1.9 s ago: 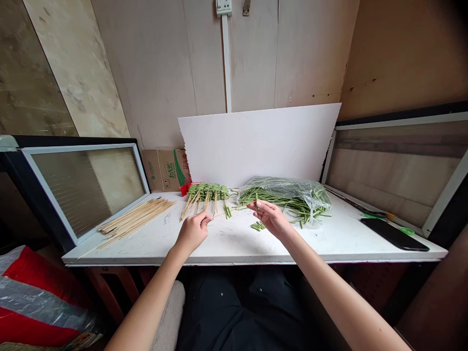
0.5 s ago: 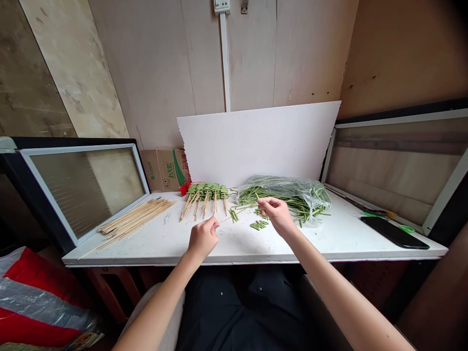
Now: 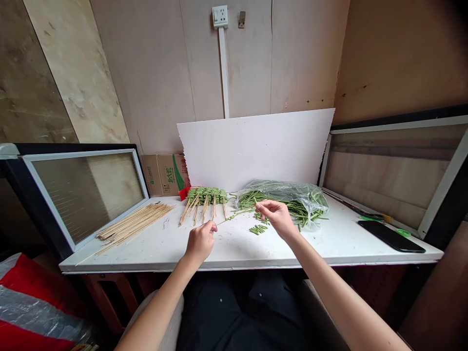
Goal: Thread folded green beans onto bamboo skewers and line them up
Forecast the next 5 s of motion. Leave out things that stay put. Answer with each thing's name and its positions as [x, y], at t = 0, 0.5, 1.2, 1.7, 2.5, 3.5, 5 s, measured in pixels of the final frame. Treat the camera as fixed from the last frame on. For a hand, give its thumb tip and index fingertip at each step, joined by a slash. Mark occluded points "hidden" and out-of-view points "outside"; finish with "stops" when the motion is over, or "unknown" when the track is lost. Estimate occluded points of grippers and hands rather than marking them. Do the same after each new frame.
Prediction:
short green bean piece: [256, 205] [257, 201] [242, 213] [238, 217] [230, 211] [232, 214] [232, 216]
short green bean piece: hidden hidden hidden hidden [253, 230] [251, 211] [253, 206]
left hand: [208, 231]/[216, 232] [215, 224]/[217, 227] [206, 229]/[216, 228] [206, 230]/[218, 229] [200, 223]/[209, 222] [203, 224]/[210, 223] [205, 225]/[212, 226]
right hand: [257, 206]/[256, 208] [258, 202]/[257, 206] [243, 212]/[244, 218] [240, 215]/[243, 222] [253, 232]/[257, 234] [252, 213]/[251, 212] [255, 205]/[251, 208]

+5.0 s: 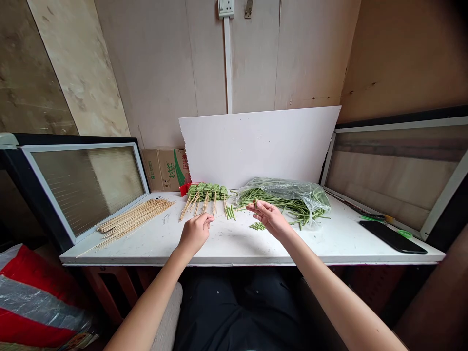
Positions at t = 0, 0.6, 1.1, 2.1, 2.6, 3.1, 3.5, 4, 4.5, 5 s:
bamboo skewer with green bean pieces: [230, 213] [229, 212] [229, 213] [235, 216] [225, 217] [224, 220] stops
short green bean piece: [255, 203] [254, 202] [253, 204] [239, 217] [229, 215] [227, 219] [229, 222] [229, 220] hidden hidden
left hand: [206, 220]/[213, 222] [203, 221]/[212, 222] [200, 224]/[211, 224] [208, 227]/[218, 225] [204, 229]/[211, 227] [207, 228]/[211, 231] [210, 228]/[213, 233] [210, 228]/[213, 232] [210, 229]/[213, 232] [210, 230]/[214, 229]
right hand: [257, 201]/[253, 204] [257, 203]/[252, 203] [254, 204]/[251, 205] [237, 220]/[239, 219] [253, 208]/[250, 213] [251, 224]/[256, 225] [252, 223]/[253, 224] [252, 224]/[249, 221] [248, 223]/[246, 222] [248, 227]/[243, 220]

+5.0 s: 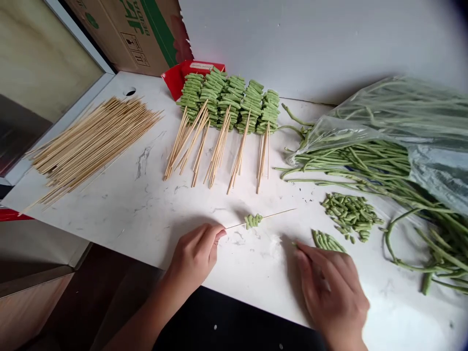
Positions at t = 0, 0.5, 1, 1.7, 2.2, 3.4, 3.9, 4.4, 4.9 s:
bamboo skewer with green bean pieces: [253, 221] [249, 233] [252, 236] [254, 248] [253, 245] [253, 244] [253, 246] [252, 248] [258, 252]
short green bean piece: [295, 245] [323, 261] [342, 261] [327, 293] [326, 294] [326, 295] [322, 286] [319, 295] [330, 293]
left hand: [216, 234]/[225, 232] [212, 240]/[218, 242] [212, 240]/[218, 241] [216, 249]/[221, 249] [214, 247]/[220, 247] [213, 248]/[220, 246] [214, 249]/[221, 248] [212, 249]/[220, 249] [216, 250]/[226, 255]
right hand: [300, 256]/[297, 242] [331, 264]/[319, 251] [357, 274]/[336, 247] [332, 318]/[318, 278] [336, 323]/[318, 277] [338, 325]/[318, 279] [334, 309]/[321, 273] [329, 322]/[315, 281] [339, 320]/[321, 281]

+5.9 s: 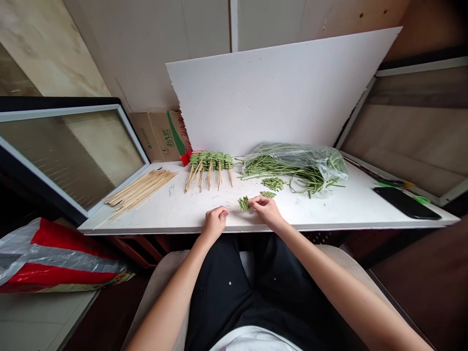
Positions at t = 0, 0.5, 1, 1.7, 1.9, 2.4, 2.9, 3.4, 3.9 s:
right hand: [249, 201]/[252, 205] [248, 201]/[247, 202] [336, 173]/[347, 164] [382, 185]/[402, 173] [341, 179]/[349, 165] [270, 192]/[269, 183] [318, 174]/[323, 163] [397, 199]/[424, 193] [411, 205]/[436, 199]

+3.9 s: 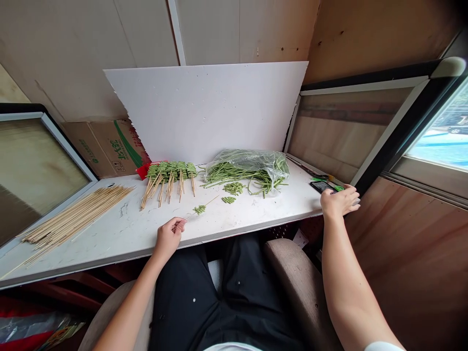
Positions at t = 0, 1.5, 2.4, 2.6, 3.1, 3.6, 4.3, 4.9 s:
right hand: [330, 192]/[343, 186] [224, 198]/[225, 200] [222, 192]/[221, 193] [220, 193]/[219, 195] [217, 195]/[217, 196] stops

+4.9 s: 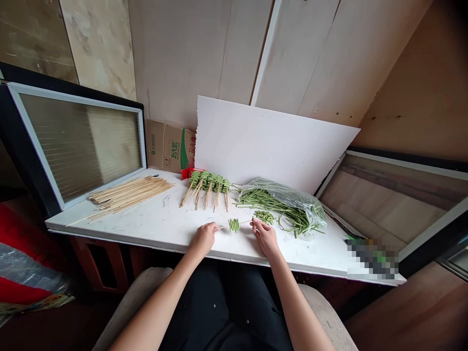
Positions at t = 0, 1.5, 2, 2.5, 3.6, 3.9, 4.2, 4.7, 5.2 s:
short green bean piece: [253, 221] [243, 222] [242, 222] [242, 222] hidden hidden hidden hidden hidden
right hand: [255, 221]/[252, 223] [248, 221]/[245, 221] [260, 226]/[262, 229] [263, 217]/[262, 221] [262, 224]/[258, 222] [263, 223]/[258, 222] [263, 223]/[259, 222] [263, 223]/[259, 225] [261, 223]/[259, 227]

